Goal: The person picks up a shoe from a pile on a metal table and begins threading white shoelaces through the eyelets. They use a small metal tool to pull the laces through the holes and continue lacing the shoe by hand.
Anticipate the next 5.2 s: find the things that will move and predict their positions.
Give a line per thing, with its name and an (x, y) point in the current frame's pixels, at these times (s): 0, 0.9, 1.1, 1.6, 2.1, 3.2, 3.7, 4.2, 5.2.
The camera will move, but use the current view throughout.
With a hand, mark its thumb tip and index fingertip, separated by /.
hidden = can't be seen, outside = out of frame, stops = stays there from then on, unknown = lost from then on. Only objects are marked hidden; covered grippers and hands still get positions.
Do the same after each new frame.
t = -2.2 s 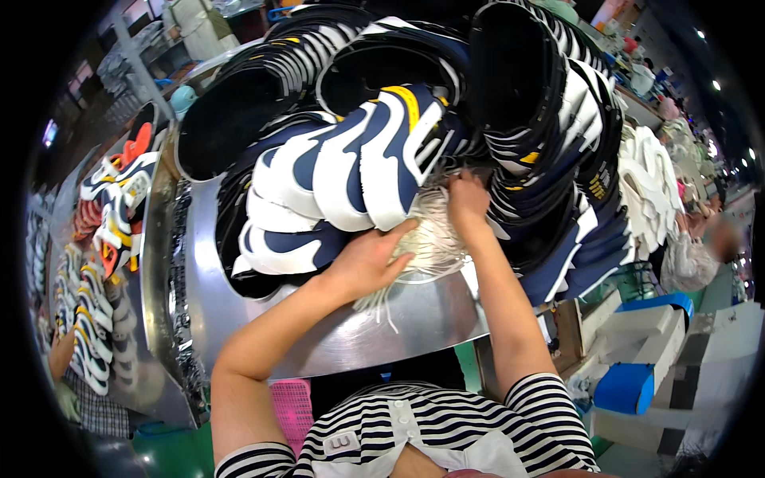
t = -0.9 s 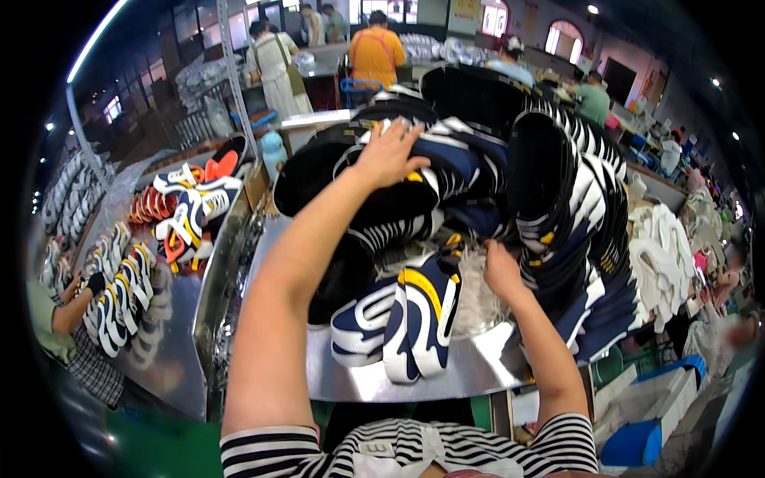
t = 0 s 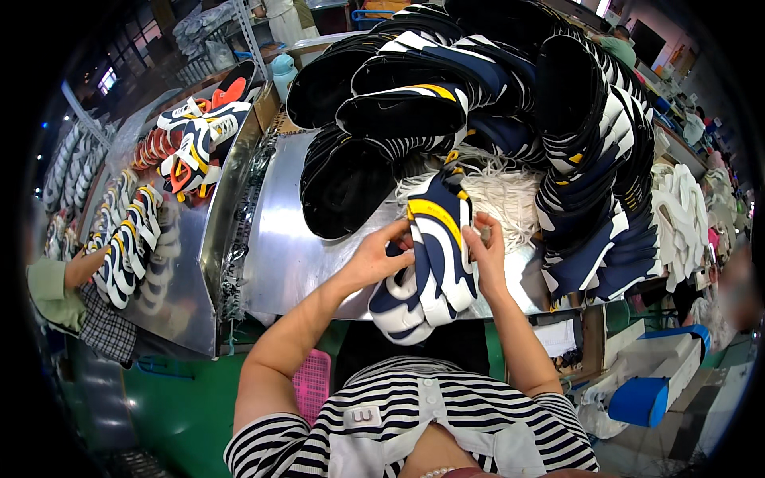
navy and white shoe upper: hidden hidden hidden hidden (302, 203) (399, 263) (400, 262) (376, 265) (385, 266)
stack of nested shoe uppers: (428, 257) (338, 201) (335, 201) (313, 185) (319, 171) (325, 192) stops
white shoelace: hidden hidden hidden hidden hidden (514, 410) (508, 385) (456, 343) (416, 282)
small metal lacing hook: hidden hidden hidden hidden hidden (510, 350) hidden hidden (429, 280)
left hand: (413, 261)/(412, 226) (372, 231)/(358, 212) (382, 216)/(363, 200) (371, 186)/(346, 167) (360, 183)/(333, 173) (358, 298)/(355, 276) (398, 279)/(406, 261) (353, 275)/(349, 263) (402, 265)/(407, 264)
right hand: (465, 228)/(474, 217) (379, 220)/(376, 218) (431, 240)/(430, 237) (421, 224)/(425, 214) (423, 190)/(429, 187) (509, 383)/(505, 385) (508, 400)/(509, 400) (449, 307)/(443, 305) (414, 280)/(417, 283)

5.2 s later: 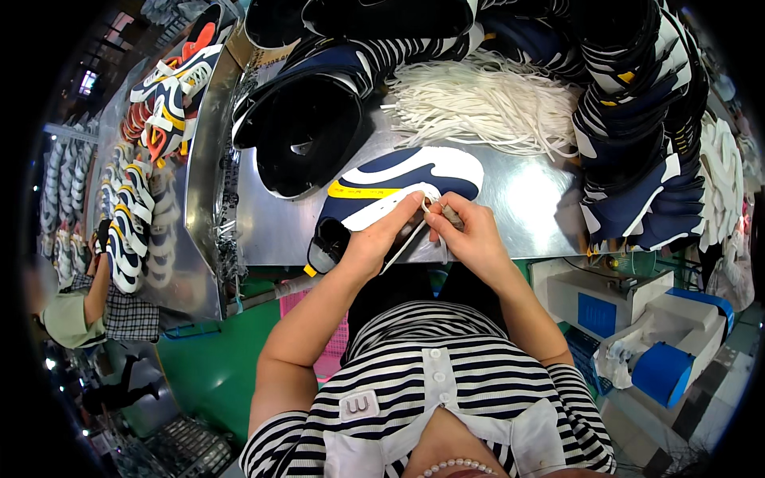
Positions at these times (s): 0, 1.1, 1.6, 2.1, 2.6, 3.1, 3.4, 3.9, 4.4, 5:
navy and white shoe upper: (394, 197) (385, 220) (386, 186) (383, 185) (408, 173) (418, 189) stops
white shoelace: (430, 221) (432, 251) (427, 231) (416, 238) (430, 225) (443, 231) (454, 235) stops
small metal lacing hook: (447, 215) hidden (496, 185) (485, 191) (522, 207) (512, 236) (532, 239) (554, 275) (541, 251) (537, 265)
left hand: (413, 198)/(419, 195) (428, 224)/(425, 198) (410, 180)/(413, 190) (394, 167)/(392, 195) (415, 177)/(398, 181) (517, 230)/(511, 229) (538, 246)/(534, 238) (553, 279)/(554, 272) (546, 263)/(547, 253) (537, 269)/(537, 261)
right hand: (429, 216)/(433, 219) (437, 194)/(443, 189) (497, 156)/(481, 172) (480, 170)/(477, 180) (533, 182)/(521, 174) (531, 235)/(524, 204) (538, 266)/(543, 250) (571, 293)/(575, 287) (554, 314)/(561, 310) (599, 255)/(604, 248)

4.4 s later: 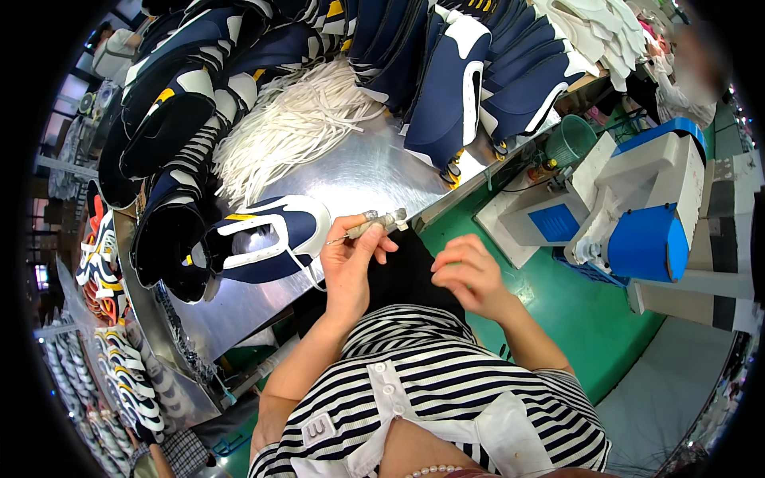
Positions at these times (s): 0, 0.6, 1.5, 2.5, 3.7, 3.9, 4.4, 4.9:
small metal lacing hook: (371, 226) (386, 238) (393, 250) (384, 256) (347, 286) (347, 288) (356, 288) (361, 289)
left hand: (383, 233)/(381, 222) (387, 242)/(386, 234) (395, 252)/(394, 246) (387, 258)/(387, 252) (346, 288)/(349, 280) (353, 290)/(353, 282) (361, 291)/(361, 282) (366, 292)/(368, 283)
right hand: (447, 269)/(445, 264) (496, 173)/(502, 161) (517, 225)/(517, 224) (520, 229)/(514, 217) (405, 307)/(390, 269) (405, 308)/(390, 271) (410, 305)/(395, 271) (416, 305)/(401, 277)

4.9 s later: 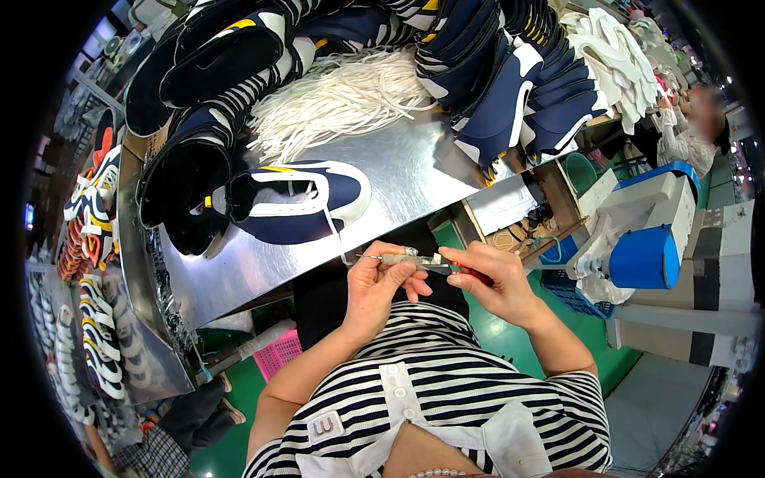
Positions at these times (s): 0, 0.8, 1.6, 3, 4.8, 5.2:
navy and white shoe upper: (299, 201) (299, 201) (299, 201) (232, 181) (305, 220) (302, 216)
white shoelace: (332, 227) (332, 227) (332, 227) (313, 218) (324, 186) (321, 183)
small metal lacing hook: (400, 259) (404, 246) (412, 249) (421, 291) (348, 224) (350, 221)
red-handled cutters: (460, 269) (507, 227) hidden hidden hidden hidden
left hand: (406, 262)/(407, 254) (400, 249)/(401, 240) (421, 253)/(419, 248) (242, 210)/(232, 202) (332, 215)/(318, 224) (326, 211)/(321, 217)
right hand: (452, 280)/(444, 250) (505, 238)/(509, 225) (424, 260)/(418, 217) (406, 303)/(408, 298) (353, 225)/(361, 225) (355, 222)/(360, 224)

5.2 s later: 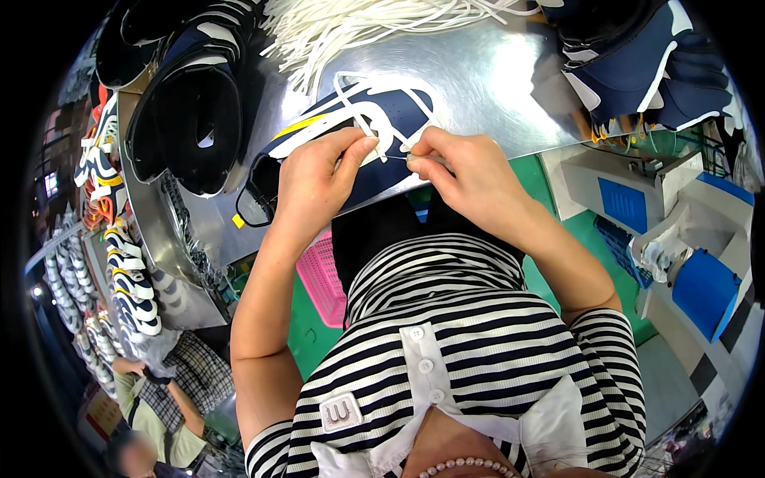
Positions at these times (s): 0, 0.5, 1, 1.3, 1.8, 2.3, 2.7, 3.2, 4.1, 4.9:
navy and white shoe upper: (341, 141) (342, 141) (327, 135) (354, 136) (346, 131) (349, 130) (356, 137) (352, 133) (330, 145) (329, 145)
white shoelace: (365, 108) (365, 104) (385, 130) (448, 233) (400, 184) (388, 169) (362, 165) (324, 184) (378, 149) (373, 145)
small metal lacing hook: (406, 157) (404, 150) (419, 159) (479, 92) (456, 104) (456, 102) (460, 101) (452, 89) (390, 118) (375, 126)
left hand: (373, 142)/(367, 144) (375, 162)/(370, 141) (349, 177)/(355, 162) (377, 201)/(391, 179) (379, 163)/(384, 164) (352, 141)/(349, 136) (273, 158)/(269, 149) (297, 229)/(287, 225) (350, 125)/(356, 140) (361, 147)/(359, 143)
right hand: (414, 161)/(421, 160) (408, 157)/(419, 155) (437, 175)/(432, 152) (460, 97)/(459, 94) (413, 133)/(427, 82) (418, 118)/(435, 94) (416, 120)/(433, 92) (435, 92)/(451, 78) (369, 133)/(373, 93) (379, 133)/(382, 110)

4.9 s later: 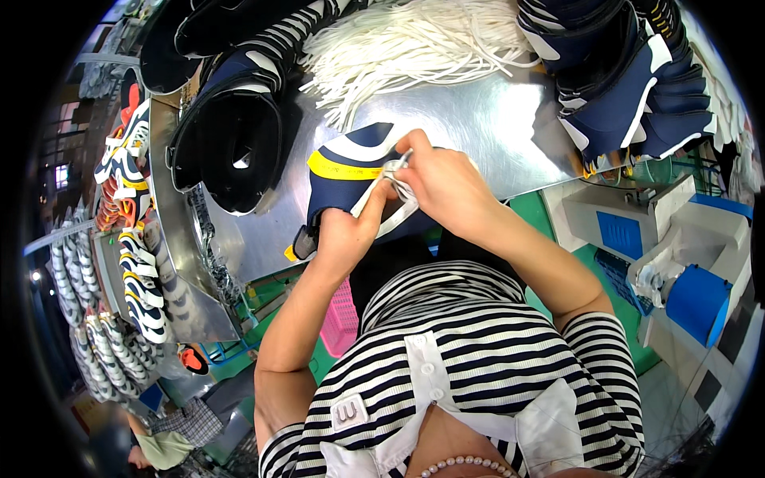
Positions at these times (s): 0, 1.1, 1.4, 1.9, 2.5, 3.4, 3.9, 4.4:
navy and white shoe upper: (359, 179) (378, 196) (365, 195) (367, 198) (376, 189) (384, 190) (402, 188) (389, 155)
white shoelace: (398, 182) (382, 204) (408, 204) (415, 210) (421, 199) (405, 197) (429, 232) (420, 179)
small metal lacing hook: (400, 165) (399, 126) (442, 169) (418, 169) (422, 163) (456, 194) stops
left hand: (389, 183)/(387, 179) (334, 245)/(326, 238) (388, 225)/(379, 222) (387, 194)/(349, 161) (411, 187)/(368, 136) (391, 229)/(383, 199) (390, 213)/(378, 200) (402, 219)/(395, 219)
right hand: (403, 171)/(407, 152) (403, 130)/(404, 123) (415, 180)/(424, 159) (402, 178)/(407, 178) (412, 169)/(420, 161) (428, 198)/(428, 177) (441, 273)/(417, 271) (430, 191)/(432, 192)

